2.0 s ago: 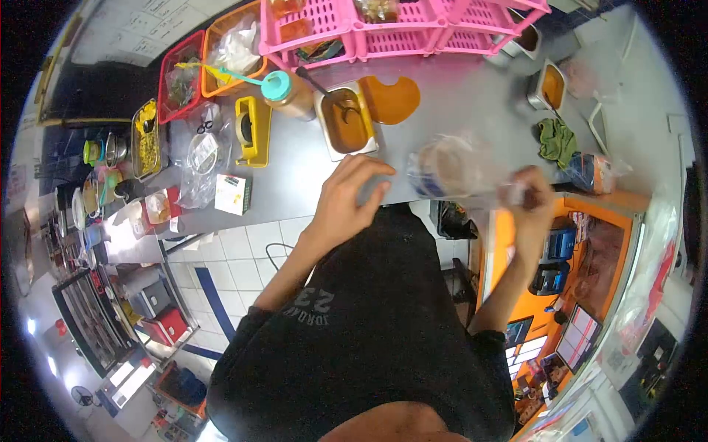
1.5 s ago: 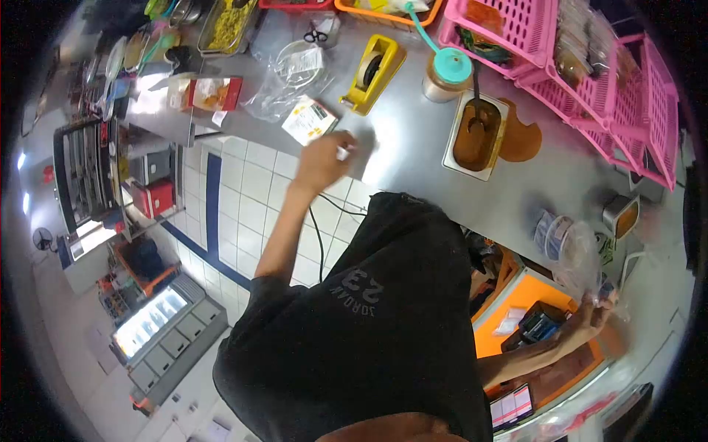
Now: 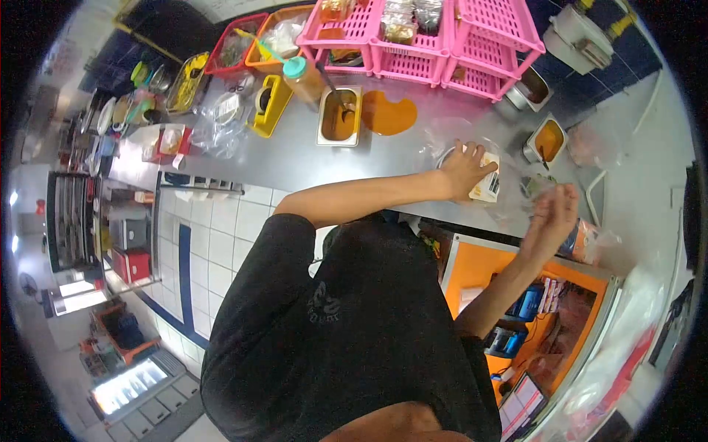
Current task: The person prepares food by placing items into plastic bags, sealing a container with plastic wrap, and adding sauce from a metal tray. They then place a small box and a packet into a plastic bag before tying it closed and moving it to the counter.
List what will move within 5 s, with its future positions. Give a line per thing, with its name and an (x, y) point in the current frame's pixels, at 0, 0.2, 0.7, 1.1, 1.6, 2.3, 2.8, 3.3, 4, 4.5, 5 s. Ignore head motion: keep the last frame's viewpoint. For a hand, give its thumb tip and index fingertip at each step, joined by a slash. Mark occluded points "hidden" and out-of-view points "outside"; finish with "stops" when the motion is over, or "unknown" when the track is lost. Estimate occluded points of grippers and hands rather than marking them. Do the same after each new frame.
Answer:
clear plastic carrier bag: (487, 166) (482, 169) (481, 181) (451, 161) stops
small white printed box: (483, 180) (477, 171) (469, 174) stops
thin translucent plastic piece: hidden hidden hidden hidden (247, 22) (248, 30) (273, 30) (270, 30) (274, 25) (276, 21) outside
left hand: (472, 195)/(492, 167) (464, 188)/(463, 166) (246, 45)/(249, 40) (278, 35)/(277, 31) (250, 30)/(251, 33) (234, 32)/(235, 35) (259, 31)/(262, 25) (264, 28)/(262, 37) (269, 29)/(269, 31) (279, 29)/(274, 32) (231, 19)/(226, 17)
right hand: (552, 188)/(555, 187) (567, 178)/(570, 176) (533, 175)/(540, 174) (497, 133)/(517, 134) (262, 20)/(272, 21) (266, 30)/(277, 25) (286, 27)/(292, 27) (279, 26)/(283, 28) (279, 20)/(283, 27) (279, 17)/(283, 21) outside

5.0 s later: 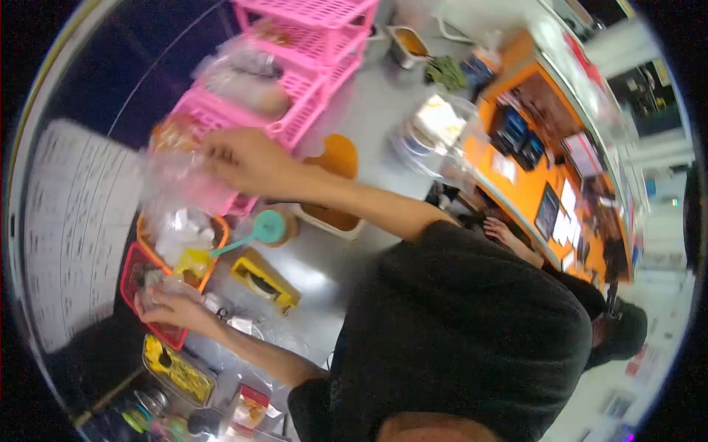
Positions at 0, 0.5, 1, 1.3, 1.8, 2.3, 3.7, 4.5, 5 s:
clear plastic carrier bag: (439, 135) (439, 135) (434, 127) (443, 116) (431, 117) (450, 126) (451, 119) (444, 121) (434, 132)
small white printed box: (438, 122) (438, 122) (438, 122) (438, 122) (438, 122) (447, 137) (462, 110) (438, 113) (438, 113)
thin translucent plastic piece: (175, 182) (407, 180) (493, 116) (502, 119) hidden hidden hidden hidden hidden
left hand: (152, 284)/(140, 291) (408, 181)/(395, 169) (476, 137)/(479, 132) (489, 125)/(489, 123) (474, 120)/(475, 116) (454, 141)/(461, 121) (486, 124)/(478, 119) (466, 108)/(462, 101) (455, 106)/(454, 113)
right hand: (211, 168)/(209, 162) (474, 152)/(485, 131) (504, 108)/(503, 112) (511, 101)/(509, 108) (507, 79)/(501, 84) (502, 82)/(499, 87) (491, 86)/(479, 74) (456, 95)/(444, 105) (465, 115)/(466, 108)

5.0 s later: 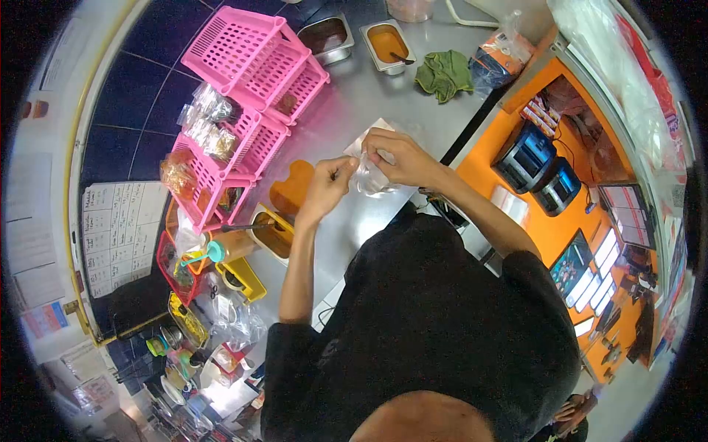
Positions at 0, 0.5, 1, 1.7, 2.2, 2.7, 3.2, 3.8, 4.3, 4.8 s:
clear plastic carrier bag: (374, 171) (364, 172) (371, 168) (346, 186) (358, 178) (370, 165) (367, 167) (365, 171) (364, 174) (366, 181)
left hand: (352, 159)/(356, 166) (357, 159)/(367, 168) (334, 173)/(332, 170) (388, 181)/(382, 169) (151, 272)/(150, 269) (194, 271)/(194, 267) (181, 289)/(182, 287) (212, 283)/(210, 284) (199, 289)/(199, 290) (277, 210)/(272, 211)
right hand: (375, 166)/(373, 159) (368, 169)/(368, 158) (415, 152)/(422, 159) (375, 175)/(373, 163) (367, 163)/(376, 157) (387, 155)/(396, 148) (382, 161)/(392, 156) (382, 156)/(389, 155) (380, 160)/(387, 153) (378, 168)/(379, 163)

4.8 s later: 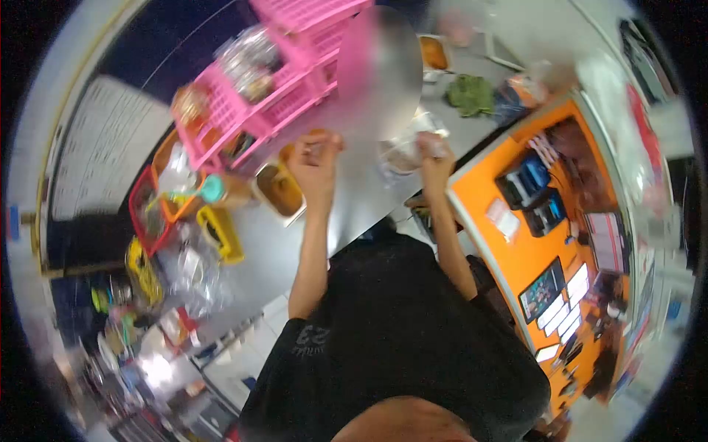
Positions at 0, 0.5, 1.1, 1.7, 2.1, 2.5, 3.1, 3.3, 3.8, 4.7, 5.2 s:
clear plastic carrier bag: (406, 149) (418, 143) (411, 134) (417, 134) (415, 133) (409, 136) (411, 133) (411, 132) (412, 132) (411, 131) (414, 136)
left hand: (327, 141)/(321, 140) (408, 136)/(409, 126) (376, 123)/(382, 119) (404, 138)/(402, 131) (407, 142)/(409, 140) (404, 136)/(405, 139) (406, 138)/(407, 136) (405, 139)/(406, 139) (406, 135)/(407, 140) (407, 134)/(406, 137) (413, 131)/(408, 128)
right hand: (421, 140)/(422, 136) (423, 140)/(423, 137) (419, 133)/(417, 131) (419, 138)/(419, 132) (416, 135)/(418, 122) (418, 136)/(419, 132) (415, 132)/(416, 128) (415, 130)/(416, 125) (416, 131)/(417, 126) (415, 132)/(415, 127) (413, 121)/(412, 127)

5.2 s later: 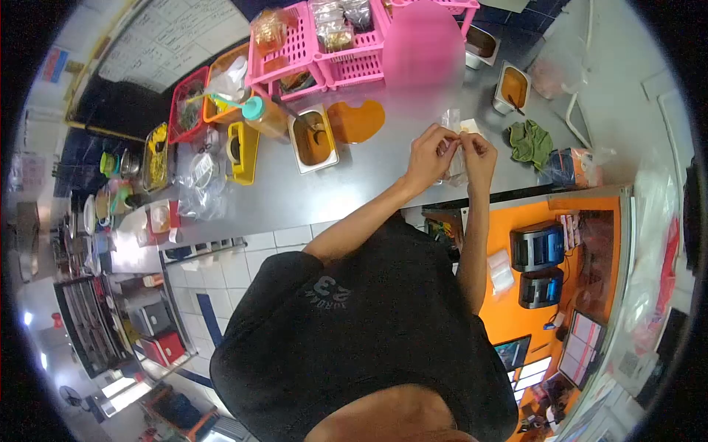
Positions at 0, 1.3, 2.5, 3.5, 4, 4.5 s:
clear plastic carrier bag: (456, 149) (516, 152) (534, 158) stops
round lidded food tub: (455, 168) (498, 157) (518, 162) stops
small white printed box: (467, 130) (528, 143) (547, 155) stops
metal sauce tray: (313, 138) (313, 138) (357, 180) (379, 185) (387, 181) (414, 168)
black-handled sauce ladle: (304, 122) (304, 122) (335, 174) (354, 183) (357, 185) (392, 170)
left hand: (457, 144)/(454, 138) (357, 159)/(359, 153) (344, 197)/(349, 198) (321, 184)/(328, 179) (331, 182)/(339, 181) (357, 192)/(371, 171)
right hand: (462, 135)/(459, 140) (536, 137)/(539, 136) (373, 205)/(375, 205) (394, 195)/(400, 188) (403, 194)/(406, 193) (428, 185)/(431, 182)

